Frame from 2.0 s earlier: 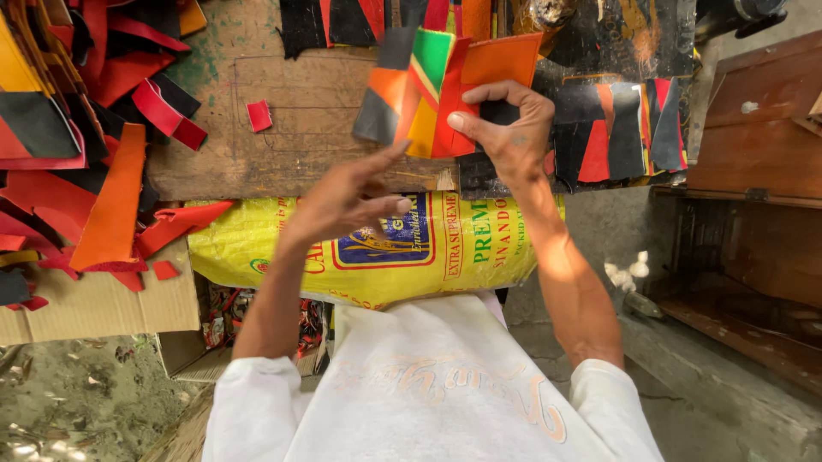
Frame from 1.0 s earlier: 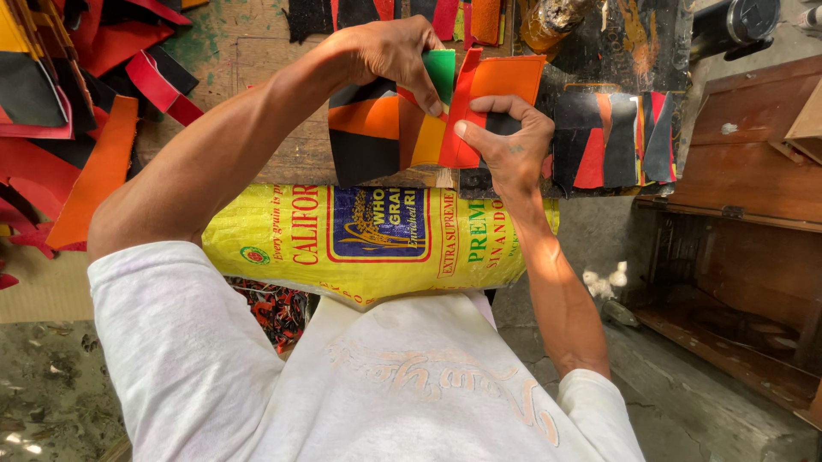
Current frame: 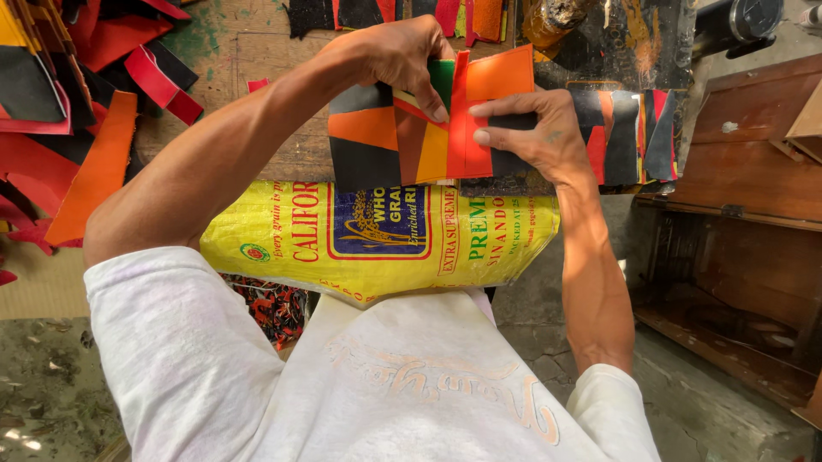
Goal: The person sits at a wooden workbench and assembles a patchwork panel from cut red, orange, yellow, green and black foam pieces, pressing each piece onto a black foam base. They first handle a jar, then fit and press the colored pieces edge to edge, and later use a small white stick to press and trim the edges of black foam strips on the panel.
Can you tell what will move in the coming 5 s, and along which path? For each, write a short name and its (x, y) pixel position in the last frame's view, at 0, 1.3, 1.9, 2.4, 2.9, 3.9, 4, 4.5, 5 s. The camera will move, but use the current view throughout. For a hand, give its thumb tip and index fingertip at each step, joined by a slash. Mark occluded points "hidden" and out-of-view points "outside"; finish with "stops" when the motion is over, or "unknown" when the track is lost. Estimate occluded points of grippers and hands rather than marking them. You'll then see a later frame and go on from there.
multicolored patchwork foam panel: (424, 126) (421, 132) (416, 145) (415, 150) (418, 148) (417, 152) (416, 152) stops
left hand: (440, 125)/(456, 103) (444, 131)/(455, 104) (434, 146)/(465, 100) (432, 143)/(463, 108) (440, 136)/(468, 106) (438, 134)/(466, 104) (438, 135)/(466, 104) (433, 138)/(461, 105) (431, 142)/(461, 106)
right hand: (477, 137)/(479, 108) (468, 140)/(473, 117) (459, 132)/(463, 118) (461, 130)/(465, 112) (459, 126)/(468, 109) (462, 130)/(468, 111) (461, 131)/(468, 112) (459, 134)/(466, 114) (456, 136)/(461, 115)

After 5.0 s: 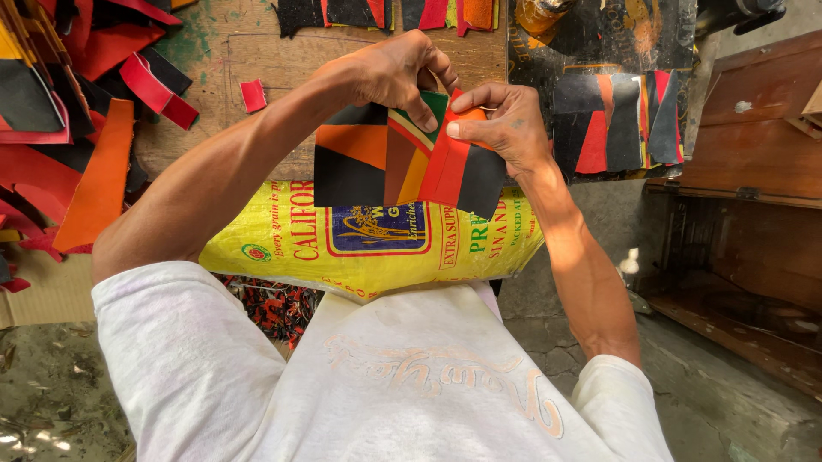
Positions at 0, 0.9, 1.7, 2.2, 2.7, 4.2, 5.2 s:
multicolored patchwork foam panel: (407, 149) (404, 156) (403, 159) (403, 160) (402, 159) (398, 155) (426, 93)
left hand: (427, 135)/(456, 98) (425, 126)/(451, 92) (427, 129)/(452, 94) (430, 125)/(452, 87) (429, 123)/(456, 87) (416, 128)/(446, 78) (443, 114)/(430, 93)
right hand: (452, 129)/(457, 107) (442, 127)/(445, 112) (438, 128)/(442, 101) (437, 121)/(453, 83) (437, 122)/(454, 83) (419, 155)/(423, 104) (458, 113)/(489, 70)

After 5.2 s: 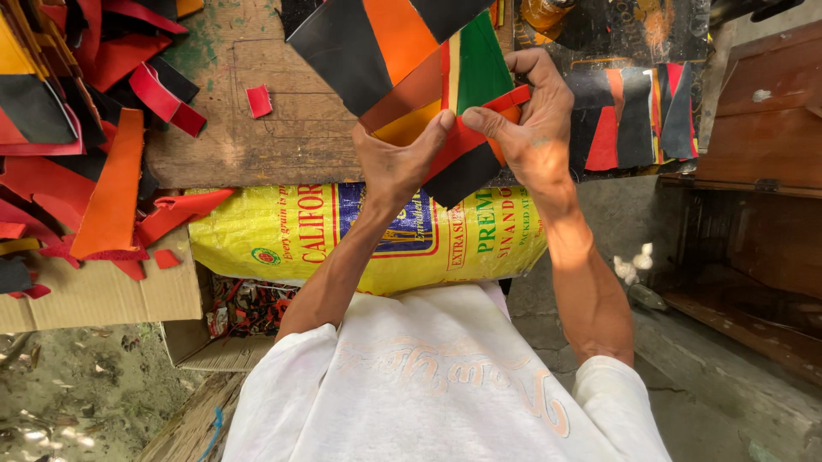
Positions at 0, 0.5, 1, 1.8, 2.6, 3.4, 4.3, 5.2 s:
multicolored patchwork foam panel: (430, 92) (420, 96) (388, 125) (375, 137) (352, 121) (350, 110) stops
small square red foam scrap: (259, 101) (259, 101) (259, 101) (265, 95) (352, 124) hidden hidden hidden
left hand: (448, 113)/(435, 92) (439, 120)/(429, 107) (407, 168)/(395, 143) (272, 83)/(255, 91) (354, 126)/(356, 133) (379, 114)/(367, 128) (372, 117)/(359, 132) (370, 120)/(358, 131)
right hand: (463, 112)/(493, 68) (447, 118)/(469, 84) (428, 145)/(439, 85) (426, 133)/(426, 94) (410, 131)/(416, 111) (398, 139)/(398, 136) (397, 139)/(398, 136) (395, 138)/(388, 125)

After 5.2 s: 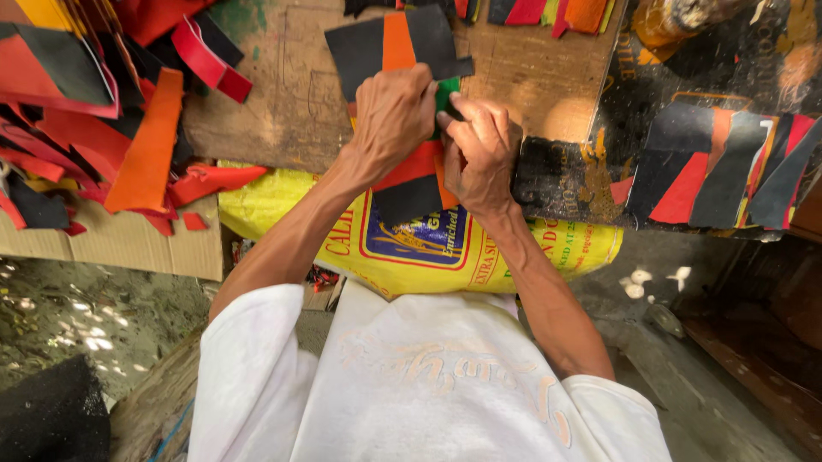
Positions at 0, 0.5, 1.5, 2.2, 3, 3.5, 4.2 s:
left hand: (425, 104)/(409, 113) (428, 98)/(417, 102) (428, 88)/(409, 92) (431, 83)/(414, 84) (424, 111)/(410, 120) (421, 112)/(405, 120) (348, 110)/(345, 115)
right hand: (448, 132)/(443, 117) (449, 133)/(443, 118) (447, 134)/(442, 120) (447, 134)/(441, 121) (448, 137)/(455, 113) (449, 133)/(456, 108) (417, 162)/(428, 99)

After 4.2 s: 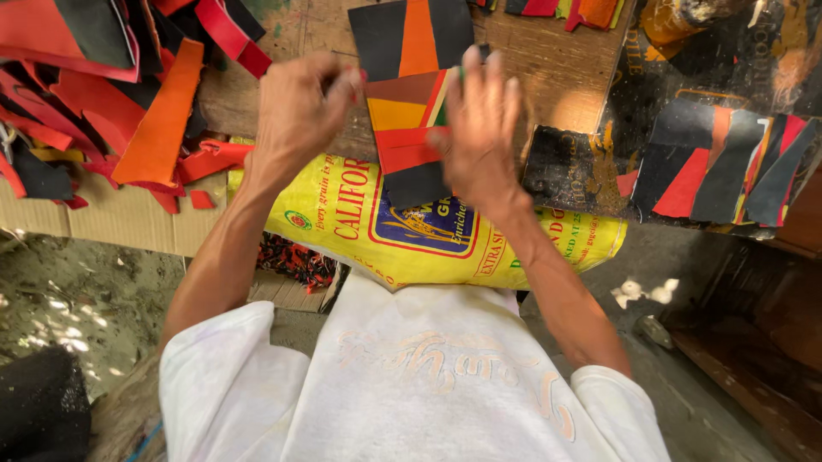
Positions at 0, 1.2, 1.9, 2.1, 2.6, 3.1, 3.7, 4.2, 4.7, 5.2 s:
multicolored patchwork foam panel: (417, 100) (399, 125) (401, 124) (402, 128) (402, 128) (402, 128) (401, 125) (430, 101) (422, 96) (422, 96)
small square red foam scrap: (358, 81) hidden (376, 86) (391, 92) hidden hidden (315, 193) (330, 80) hidden hidden
left hand: (359, 98)/(355, 105) (428, 64)/(413, 80) (371, 103)/(365, 108) (394, 89)/(379, 101) (414, 63)/(403, 68) (417, 69)/(404, 77) (317, 182)/(311, 191) (324, 88)/(303, 102) (426, 84)/(410, 99) (431, 85)/(413, 101)
right hand: (425, 153)/(439, 91) (440, 100)/(442, 92) (434, 102)/(444, 64) (421, 92)/(421, 81) (429, 99)/(427, 87) (431, 104)/(427, 90) (415, 146)/(412, 132) (520, 136)/(547, 93) (441, 102)/(445, 95) (439, 106)/(441, 98)

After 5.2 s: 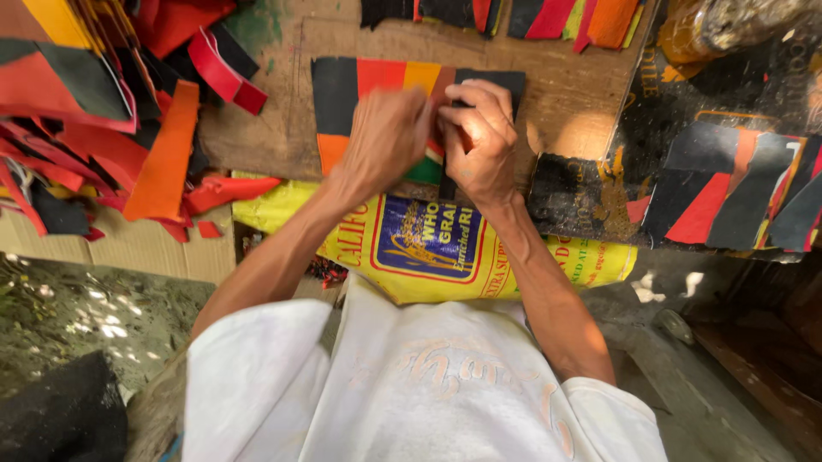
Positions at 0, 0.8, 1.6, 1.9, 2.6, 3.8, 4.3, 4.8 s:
left hand: (435, 97)/(417, 114) (443, 107)/(429, 122) (443, 122)/(428, 136) (449, 111)/(436, 118) (469, 123)/(459, 126) (404, 83)/(393, 91) (401, 88)/(385, 103) (390, 127)/(375, 141)
right hand: (443, 120)/(445, 113) (476, 114)/(478, 101) (473, 112)/(475, 107) (477, 106)/(476, 100) (507, 103)/(499, 69) (412, 123)/(413, 102) stops

